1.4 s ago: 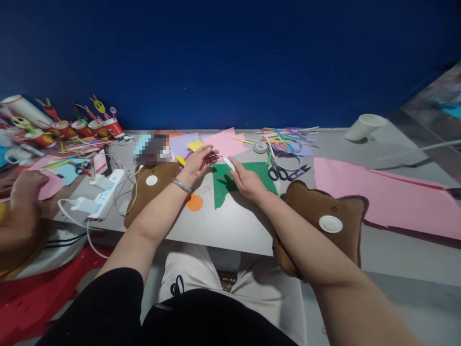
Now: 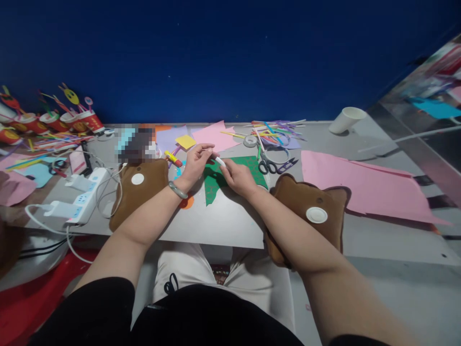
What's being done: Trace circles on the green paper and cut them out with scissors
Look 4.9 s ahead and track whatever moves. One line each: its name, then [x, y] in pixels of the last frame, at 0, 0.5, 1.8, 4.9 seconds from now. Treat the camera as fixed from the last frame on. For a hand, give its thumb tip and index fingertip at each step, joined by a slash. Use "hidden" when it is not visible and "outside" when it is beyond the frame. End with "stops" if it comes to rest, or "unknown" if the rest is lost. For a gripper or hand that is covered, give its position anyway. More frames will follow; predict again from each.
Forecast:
white marker: [221, 162] [219, 169] [210, 161] [182, 157]
dark marker cap: [214, 156] hidden [196, 143] hidden
left hand: [212, 148]/[214, 150] [214, 150]/[213, 165] [203, 147]/[204, 146] [224, 273]/[224, 267]
right hand: [220, 167]/[218, 163] [217, 173]/[219, 174] stops

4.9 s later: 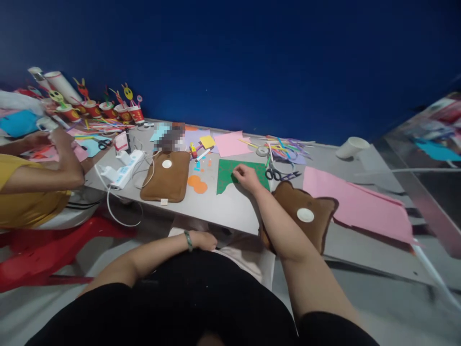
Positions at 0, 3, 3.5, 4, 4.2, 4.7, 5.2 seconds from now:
black-handled scissors: [272, 168] [268, 164] [262, 167] [259, 166] [258, 168] [257, 168] [262, 164]
right hand: [233, 172]/[234, 174] [266, 172]/[269, 164] [257, 176]/[267, 164] [256, 176]/[264, 167] [252, 177]/[262, 167] [253, 178]/[258, 168] [258, 171]/[260, 165]

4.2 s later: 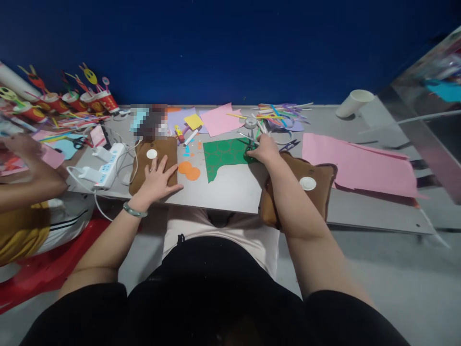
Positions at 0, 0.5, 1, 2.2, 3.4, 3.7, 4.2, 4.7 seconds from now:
green paper with traced circles: [226, 154] [226, 154] [227, 152] [235, 108] [236, 119] [236, 118] [233, 113] [234, 111]
black-handled scissors: [253, 142] [251, 142] [256, 136] [268, 122] [282, 121] [280, 121] [275, 122] [272, 122]
left hand: [181, 182]/[176, 164] [178, 188]/[171, 178] [212, 159]/[209, 147] [212, 130]/[211, 127] stops
right hand: [247, 153]/[256, 140] [248, 154]/[252, 142] [252, 145]/[254, 138] [255, 129]/[269, 125] [265, 127]/[275, 121] [262, 129]/[272, 121] [256, 129]/[270, 124] [255, 132]/[268, 124]

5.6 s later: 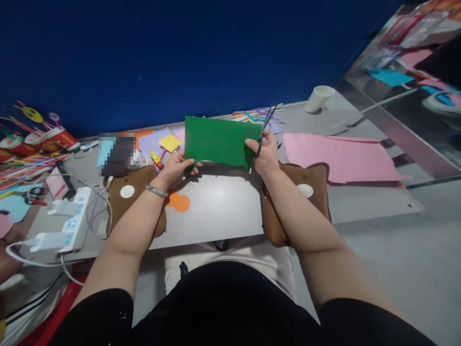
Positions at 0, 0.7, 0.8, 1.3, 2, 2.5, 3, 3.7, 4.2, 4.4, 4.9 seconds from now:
green paper with traced circles: [222, 141] [223, 150] [224, 150] [223, 151] [223, 151] [222, 150] [222, 149] [223, 151] [215, 134] stops
left hand: [197, 161]/[194, 157] [200, 165]/[199, 161] [199, 165]/[199, 161] [200, 164]/[199, 161] [192, 153]/[199, 157] [192, 154]/[198, 158] [193, 156]/[204, 160] [196, 164]/[202, 163] [189, 155]/[195, 150] [188, 154]/[196, 148] [183, 151]/[198, 149]

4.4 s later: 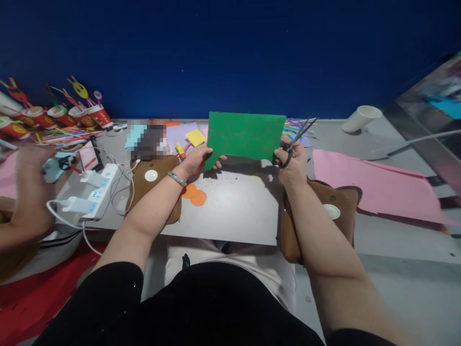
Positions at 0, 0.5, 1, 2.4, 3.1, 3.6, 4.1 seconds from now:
green paper with traced circles: [245, 136] [246, 136] [245, 136] [245, 137] [242, 138] [240, 138] [218, 154]
black-handled scissors: [292, 144] [293, 144] [293, 144] [293, 145] [292, 145] [289, 144] [268, 152]
left hand: [213, 151]/[221, 147] [209, 147]/[223, 148] [210, 147]/[224, 147] [213, 151]/[219, 150] [220, 156]/[220, 155] [210, 137]/[215, 145] [247, 171]/[244, 173]
right hand: [273, 149]/[284, 142] [273, 148]/[287, 143] [275, 148]/[287, 143] [275, 149]/[287, 143] [272, 148]/[285, 143] [267, 150]/[281, 144] [249, 159]/[260, 152]

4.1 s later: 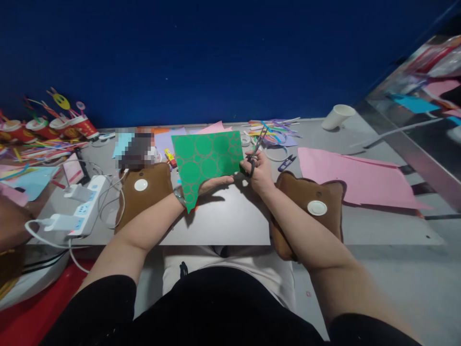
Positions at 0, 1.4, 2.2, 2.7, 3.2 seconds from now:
green paper with traced circles: [207, 159] [198, 152] [200, 154] stops
black-handled scissors: [255, 154] [231, 172] stops
left hand: [236, 174]/[234, 175] [219, 158]/[226, 168] [223, 157]/[229, 174] unknown
right hand: [237, 162]/[248, 154] [218, 182]/[228, 176] [219, 180]/[229, 176] stops

